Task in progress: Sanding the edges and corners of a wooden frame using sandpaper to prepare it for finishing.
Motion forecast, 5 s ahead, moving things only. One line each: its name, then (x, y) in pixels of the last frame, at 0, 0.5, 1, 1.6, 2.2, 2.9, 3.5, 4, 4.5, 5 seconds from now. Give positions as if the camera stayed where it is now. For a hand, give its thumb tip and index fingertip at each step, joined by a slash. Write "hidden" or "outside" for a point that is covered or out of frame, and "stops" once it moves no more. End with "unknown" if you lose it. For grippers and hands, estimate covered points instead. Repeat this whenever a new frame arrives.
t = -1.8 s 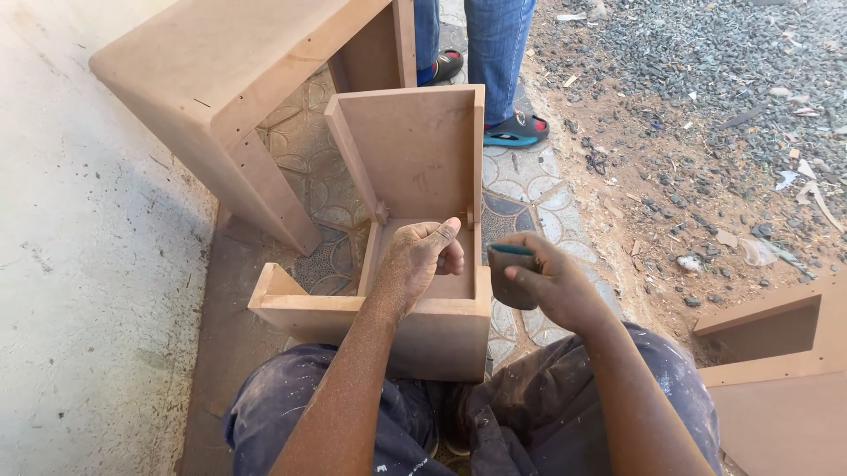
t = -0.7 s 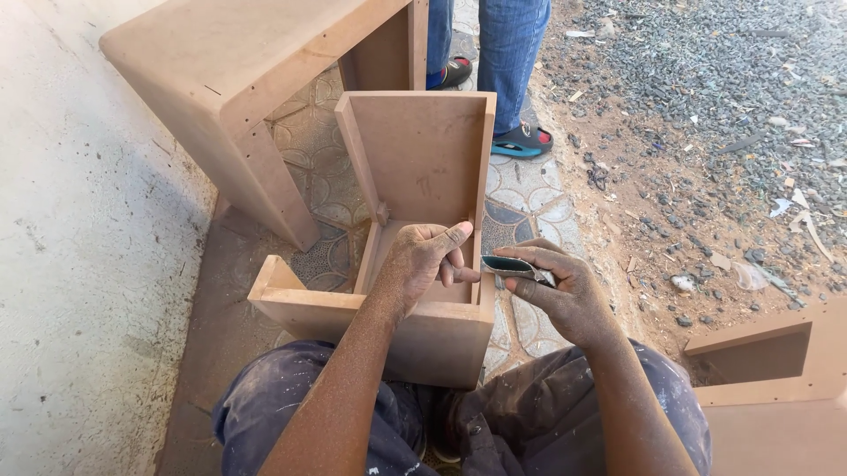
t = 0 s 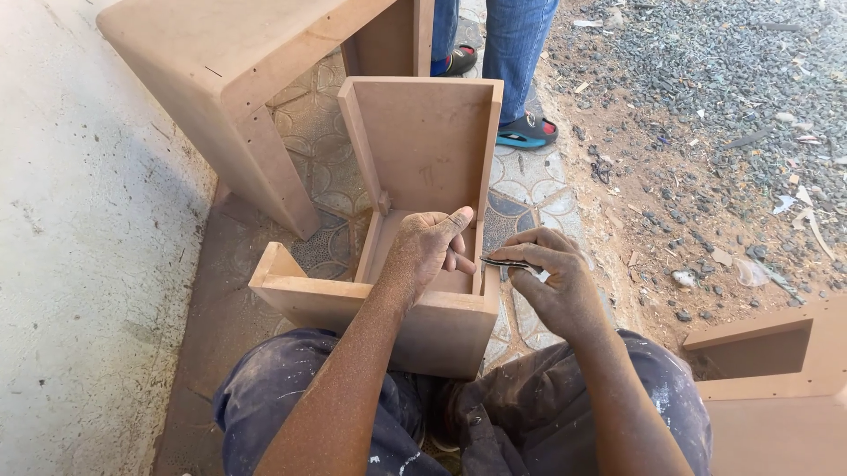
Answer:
folded dark sandpaper with teal backing: (510, 264) (508, 263) (506, 281) (508, 273) (518, 276) (530, 270) (524, 270) (514, 276) (533, 261) (540, 319)
left hand: (464, 213)/(458, 253) (467, 215)/(463, 244) (470, 215)/(467, 241) (470, 220)/(469, 244) (471, 220)/(468, 244) (492, 278)/(491, 272) (470, 220)/(475, 236) (466, 219)/(469, 236) (467, 257)/(474, 251) (475, 236)/(482, 251)
right hand: (516, 274)/(495, 259) (510, 275)/(490, 250) (506, 286)/(481, 274) (514, 272)/(492, 257) (534, 275)/(510, 255) (532, 262)/(521, 227) (527, 275)/(507, 261) (525, 274)/(496, 267) (548, 240)/(555, 197) (514, 277)/(508, 264)

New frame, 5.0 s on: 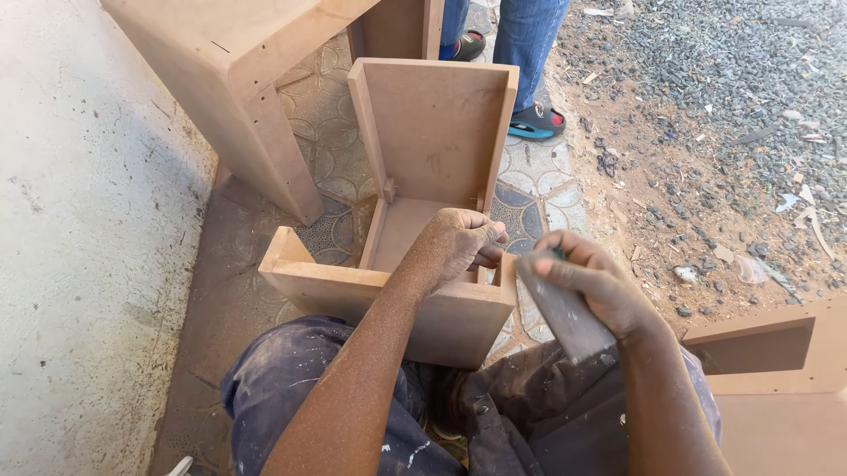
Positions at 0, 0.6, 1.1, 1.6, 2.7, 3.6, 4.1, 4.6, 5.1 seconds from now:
folded dark sandpaper with teal backing: (564, 307) (551, 310) (563, 290) (559, 266) (533, 266) (533, 260) (544, 253) (521, 250) (522, 256)
left hand: (499, 221)/(504, 237) (511, 226)/(509, 250) (526, 248)/(511, 265) (486, 228)/(490, 231) (497, 223)/(496, 237) (491, 255)/(490, 275) (503, 310)/(484, 302) (502, 307)/(477, 307) (500, 310)/(475, 304)
right hand: (539, 264)/(532, 251) (525, 269)/(536, 267) (540, 250)/(551, 253) (548, 237)/(578, 215) (508, 274)/(516, 261) (518, 264)/(520, 239) (538, 259)/(533, 242) (531, 253)/(516, 249) (523, 265)/(514, 247)

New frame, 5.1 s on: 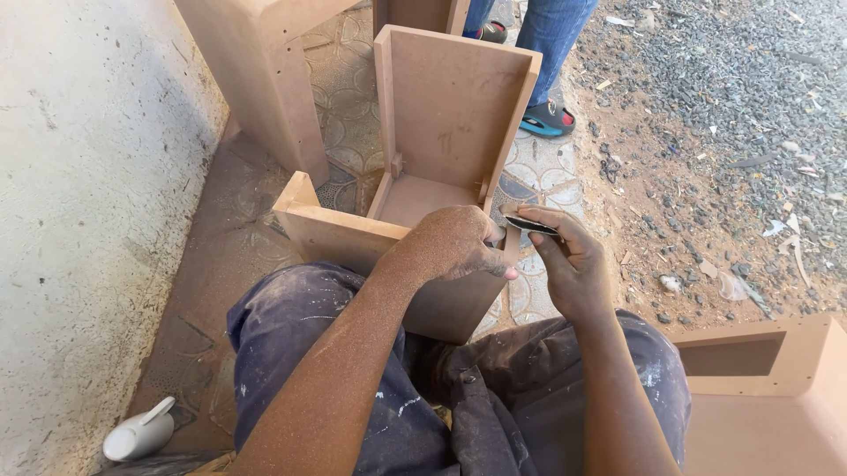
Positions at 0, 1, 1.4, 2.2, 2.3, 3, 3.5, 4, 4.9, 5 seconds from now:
folded dark sandpaper with teal backing: (531, 226) (535, 231) (553, 232) (558, 226) (549, 240) (576, 228) (551, 240) (531, 266) (576, 244) (545, 251)
left hand: (505, 274)/(481, 268) (509, 275)/(494, 268) (526, 267)/(530, 243) (539, 262)/(513, 226) (528, 270)/(507, 224) (524, 272)/(515, 226) (524, 225)/(528, 222) (515, 218)/(525, 212) (508, 229)/(519, 224) (507, 229)/(518, 224)
right hand: (531, 234)/(524, 218) (529, 236)/(531, 211) (554, 231)/(563, 208) (559, 229)/(569, 212) (544, 236)/(555, 225) (581, 219)/(592, 218) (545, 237)/(552, 222) (523, 256)/(530, 240) (599, 221)/(607, 190) (563, 213)/(557, 192)

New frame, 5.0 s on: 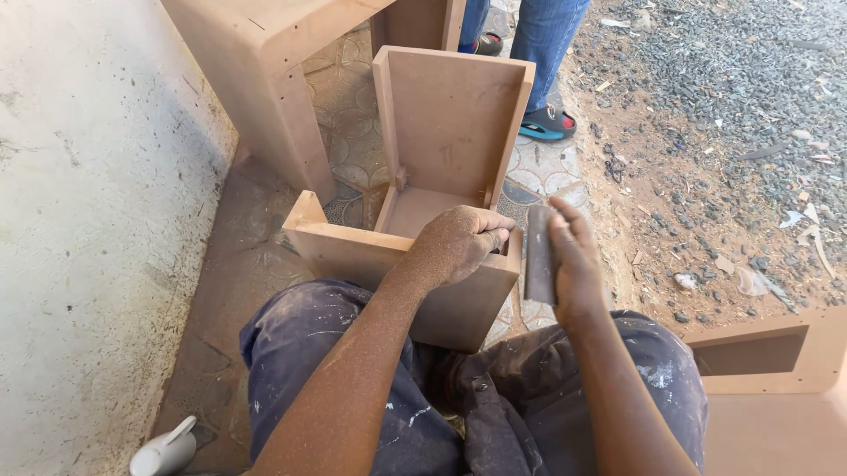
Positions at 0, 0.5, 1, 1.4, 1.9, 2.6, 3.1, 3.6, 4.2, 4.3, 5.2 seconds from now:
folded dark sandpaper with teal backing: (541, 254) (524, 251) (536, 301) (514, 292) (525, 288) (530, 259) (522, 289) (525, 293) (562, 285) (558, 287) (579, 278)
left hand: (501, 234)/(513, 229) (498, 234)/(511, 228) (503, 233)/(514, 228) (500, 231)/(512, 226) (497, 229)/(511, 229) (503, 196)/(509, 217) (520, 247)/(513, 227) (509, 240)/(511, 225) (503, 222)/(521, 211) (502, 221)/(518, 210) (503, 252)/(513, 263)
right hand: (556, 216)/(550, 195) (534, 206)/(521, 220) (506, 280)/(556, 235) (478, 302)/(525, 261) (487, 286)/(538, 252) (501, 237)/(522, 239) (484, 286)/(535, 260) (490, 298)/(540, 275) (572, 251)/(573, 249) (582, 254)/(569, 253) (590, 247)/(596, 226)

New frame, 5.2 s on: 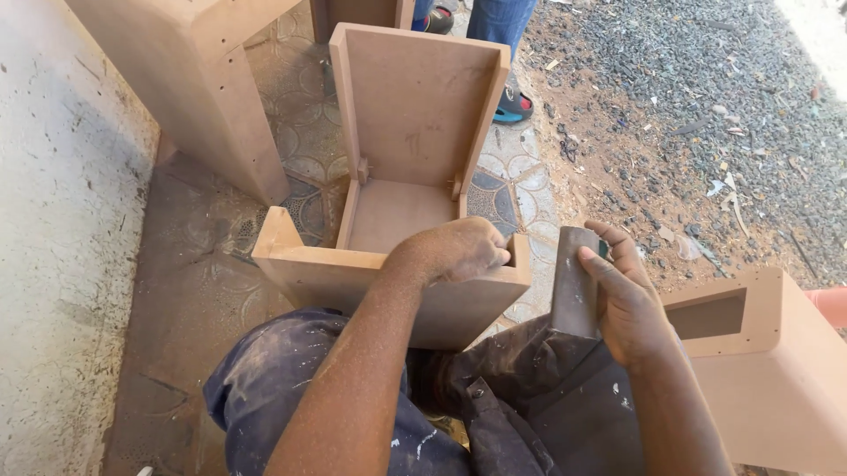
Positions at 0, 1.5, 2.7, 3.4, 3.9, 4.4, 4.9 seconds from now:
folded dark sandpaper with teal backing: (576, 280) (536, 264) (579, 310) (547, 257) (527, 240) (529, 235) (525, 230)
left hand: (496, 258)/(505, 268) (485, 250)/(507, 244) (511, 226)/(493, 256) (510, 238)/(498, 225) (500, 242)/(489, 228) (494, 215)/(479, 228) (492, 189)/(465, 209)
right hand: (587, 249)/(589, 225) (520, 236)/(533, 213) (591, 303)/(576, 233) (572, 262)/(572, 240) (557, 256)/(545, 219) (551, 246)/(533, 231) (548, 238)/(531, 233)

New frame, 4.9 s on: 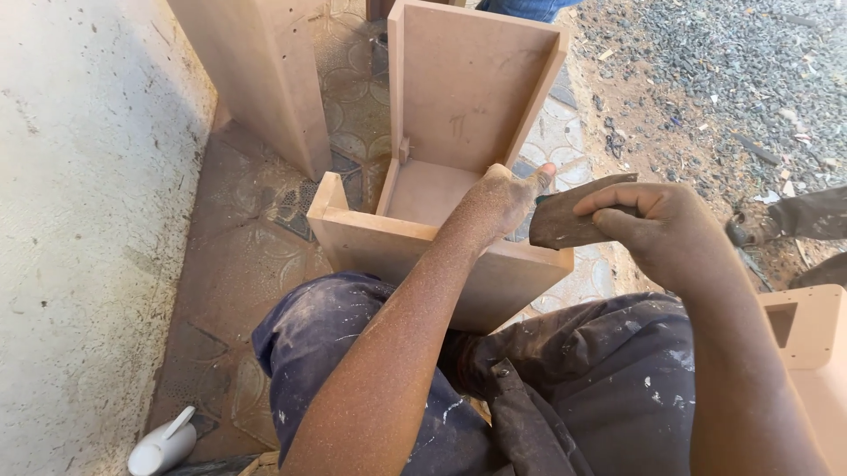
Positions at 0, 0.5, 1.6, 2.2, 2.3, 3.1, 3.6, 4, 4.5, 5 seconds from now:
folded dark sandpaper with teal backing: (578, 213) (637, 183) (592, 198) (591, 196) (591, 197) (583, 196) (626, 174) (587, 217) (571, 214) (572, 212)
left hand: (548, 169)/(515, 190) (560, 165)/(531, 206) (564, 173)/(520, 188) (566, 180)/(518, 188) (565, 180)/(518, 187) (564, 182)/(519, 187) (570, 202)/(537, 198) (553, 243)/(561, 229) (569, 261)/(568, 219) (584, 259)/(588, 233)
right hand: (602, 222)/(584, 216) (669, 187)/(649, 177) (605, 220)/(592, 207) (603, 217)/(591, 207) (602, 218)/(591, 208) (593, 217)/(584, 208) (643, 186)/(633, 177) (600, 225)/(631, 196) (580, 224)/(618, 199) (586, 221)/(626, 195)

